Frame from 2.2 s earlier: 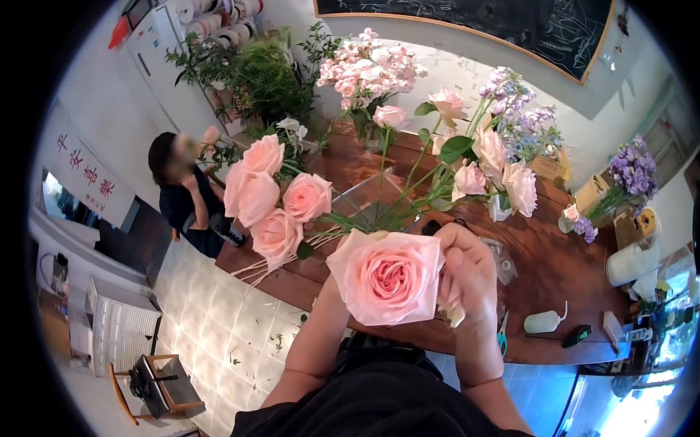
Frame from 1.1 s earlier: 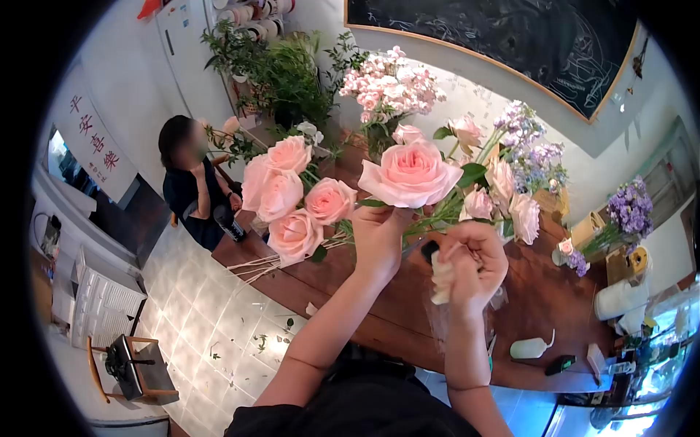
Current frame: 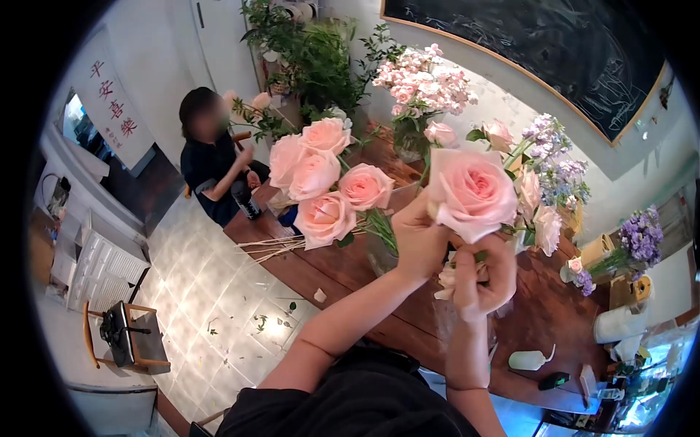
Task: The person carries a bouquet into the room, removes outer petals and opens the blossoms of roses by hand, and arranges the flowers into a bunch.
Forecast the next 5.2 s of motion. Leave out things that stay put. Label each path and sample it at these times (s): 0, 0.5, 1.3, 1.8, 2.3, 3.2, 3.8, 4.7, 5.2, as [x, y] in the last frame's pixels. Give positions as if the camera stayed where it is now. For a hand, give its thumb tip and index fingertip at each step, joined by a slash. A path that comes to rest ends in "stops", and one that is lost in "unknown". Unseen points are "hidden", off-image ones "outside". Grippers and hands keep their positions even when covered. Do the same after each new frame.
pink rose: [472, 193] [481, 201] [461, 183] [453, 207] [424, 235] [394, 233] [421, 226] [455, 263] [455, 263]
pink rose: [547, 229] [547, 229] [547, 229] [547, 229] [547, 229] [546, 232] [459, 305] [423, 334] [415, 326]
left hand: [456, 208]/[459, 200] [461, 216]/[459, 200] [444, 202]/[448, 196] [452, 225]/[445, 202] [418, 244]/[411, 217] [404, 236]/[392, 219] [421, 258]/[414, 246] [389, 308]/[388, 300] [396, 312]/[391, 313]
right hand: [466, 250]/[476, 244] [445, 238]/[449, 232] [463, 258]/[479, 262] [446, 258]/[461, 242] [413, 316]/[410, 312] [471, 234]/[473, 228] [428, 270]/[436, 256] [451, 318]/[457, 301] [483, 330]/[465, 307]

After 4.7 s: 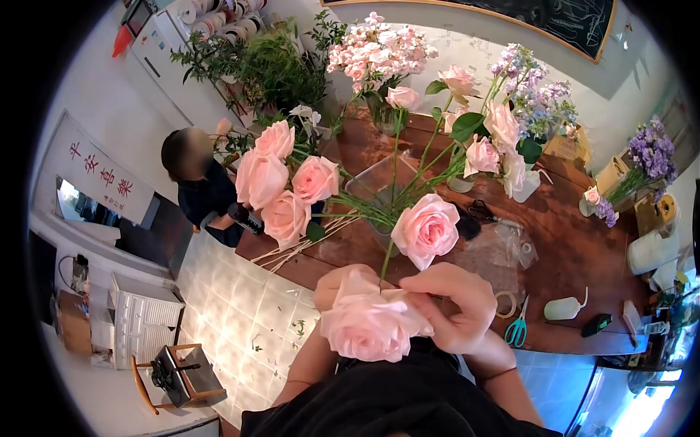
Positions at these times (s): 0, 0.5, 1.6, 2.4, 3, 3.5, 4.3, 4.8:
pink rose: [425, 229] [425, 229] [425, 229] [425, 229] [438, 205] [369, 266] [376, 231] [376, 231]
pink rose: [372, 319] [353, 313] [347, 318] [313, 262] [336, 232] [343, 269] stops
small pink rose: [481, 156] [481, 156] [481, 156] [481, 156] [481, 156] [481, 156] [443, 178] [430, 216]
left hand: [370, 291]/[370, 282] [378, 293]/[375, 296] [371, 308]/[377, 289] [360, 263]/[357, 241] [357, 234]/[337, 221] [404, 286]/[402, 279] [441, 193]/[437, 171] [424, 216]/[414, 205]
right hand: [412, 295]/[407, 276] [437, 307]/[421, 281] [441, 281]/[433, 272] [358, 311]/[363, 303] [399, 224]/[409, 215] [379, 240]/[376, 228] [430, 194]/[433, 187] [434, 244]/[431, 234]

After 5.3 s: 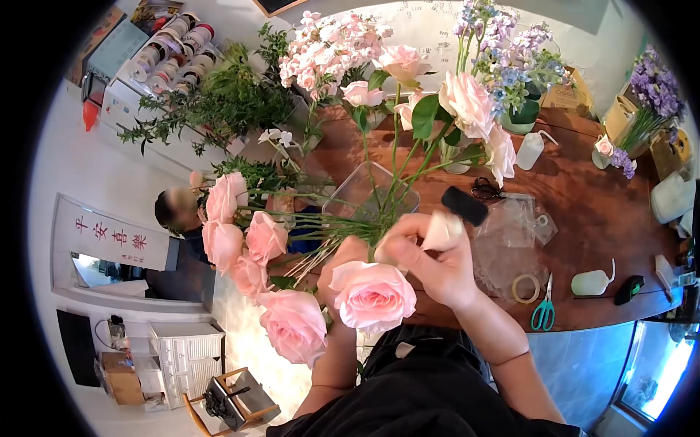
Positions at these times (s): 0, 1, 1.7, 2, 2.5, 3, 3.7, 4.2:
small pink rose: [373, 295] [384, 286] [359, 230] [331, 174] [250, 153] stops
large pale pink rose: [467, 104] [467, 104] [467, 104] [453, 118] [385, 212] [339, 202] [328, 260] [373, 260]
cream-pink rose: [500, 153] [500, 153] [500, 153] [500, 153] [473, 196] [443, 300] stops
left hand: [357, 259]/[363, 257] [377, 292]/[374, 265] [365, 242]/[343, 227] [353, 206]/[338, 196] [378, 226]/[364, 199] [351, 207]/[327, 189] [327, 251]/[333, 230] [350, 260]/[356, 252]
right hand: [389, 253]/[385, 238] [435, 261]/[423, 253] [437, 200]/[437, 193] [420, 161]/[417, 169] [369, 225]/[383, 191] [372, 239]/[369, 228] [420, 240]/[428, 245] [405, 278]/[421, 279]

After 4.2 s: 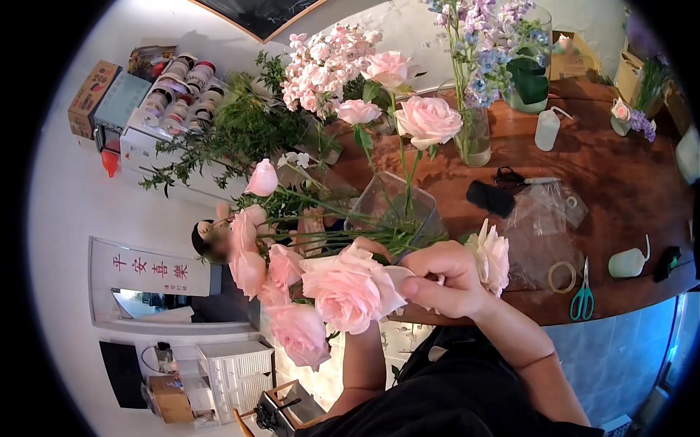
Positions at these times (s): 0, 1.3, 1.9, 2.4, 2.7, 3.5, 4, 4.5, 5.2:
large pale pink rose: [350, 288] [308, 259] [351, 298] [337, 287] [377, 289] [429, 289] [402, 318] [381, 230] [381, 239]
left hand: [357, 279]/[365, 270] [347, 263]/[347, 246] [358, 269]/[356, 244] [363, 257]/[345, 233] [370, 264]/[353, 238] [383, 309]/[376, 286] [397, 301]/[389, 278] [386, 240]/[367, 217] [404, 250]/[376, 222]
right hand: [402, 295]/[421, 294] [412, 280]/[405, 269] [378, 276]/[378, 271] [401, 259]/[402, 267] [413, 265]/[400, 242] [465, 232]/[465, 221] [453, 282]/[464, 279] [487, 277]/[493, 273] [432, 308]/[396, 287]

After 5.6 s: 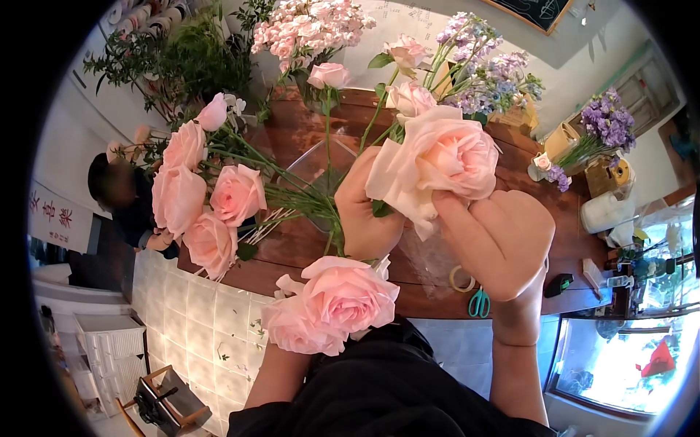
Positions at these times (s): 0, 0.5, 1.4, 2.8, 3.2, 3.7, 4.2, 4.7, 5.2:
large pale pink rose: [437, 164] [429, 160] [383, 131] [451, 150] [388, 149] [421, 180] [368, 173] [430, 268] [388, 220]
left hand: [422, 191]/[410, 158] [423, 183]/[412, 158] [376, 162]/[366, 145] [379, 191]/[366, 173] [367, 206]/[350, 183] [352, 215]/[334, 183] [343, 205]/[328, 166] [357, 227]/[339, 200] [363, 234]/[346, 214]
right hand: [461, 234]/[454, 204] [450, 226]/[436, 193] [546, 235]/[542, 231] [396, 239]/[411, 227] [447, 254]/[447, 254] [386, 267]/[391, 285] [419, 287]/[412, 260] [438, 281]/[437, 277] [459, 377]/[457, 376]

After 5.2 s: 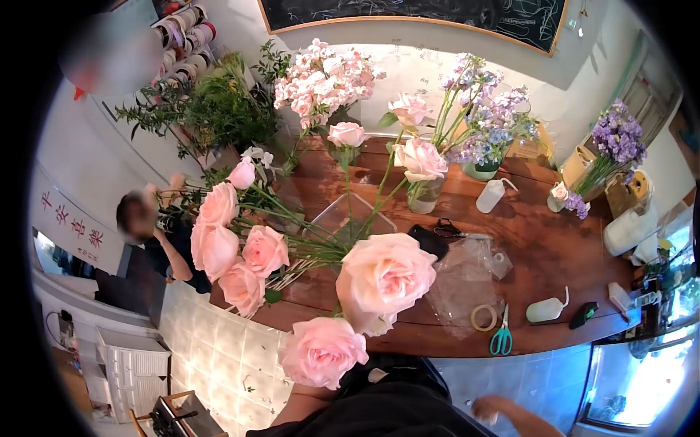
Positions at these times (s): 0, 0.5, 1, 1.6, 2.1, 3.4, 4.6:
large pale pink rose: [387, 273] [387, 288] [293, 238] [354, 262] stops
peach-pink rose: [420, 160] [420, 160] [399, 216] [378, 222] [391, 234] [421, 207] [423, 214]
left hand: [376, 283]/[360, 265] [383, 279]/[369, 265] [360, 259]/[333, 245] [388, 240]/[362, 216] [377, 236]/[360, 212] [409, 226]/[400, 204] [399, 244]/[393, 228]
right hand: [476, 413]/[476, 412] [432, 260]/[429, 247] [388, 221]/[385, 204] [413, 247]/[417, 223] [440, 239]/[437, 231] [472, 252]/[478, 250] [432, 267]/[435, 262]

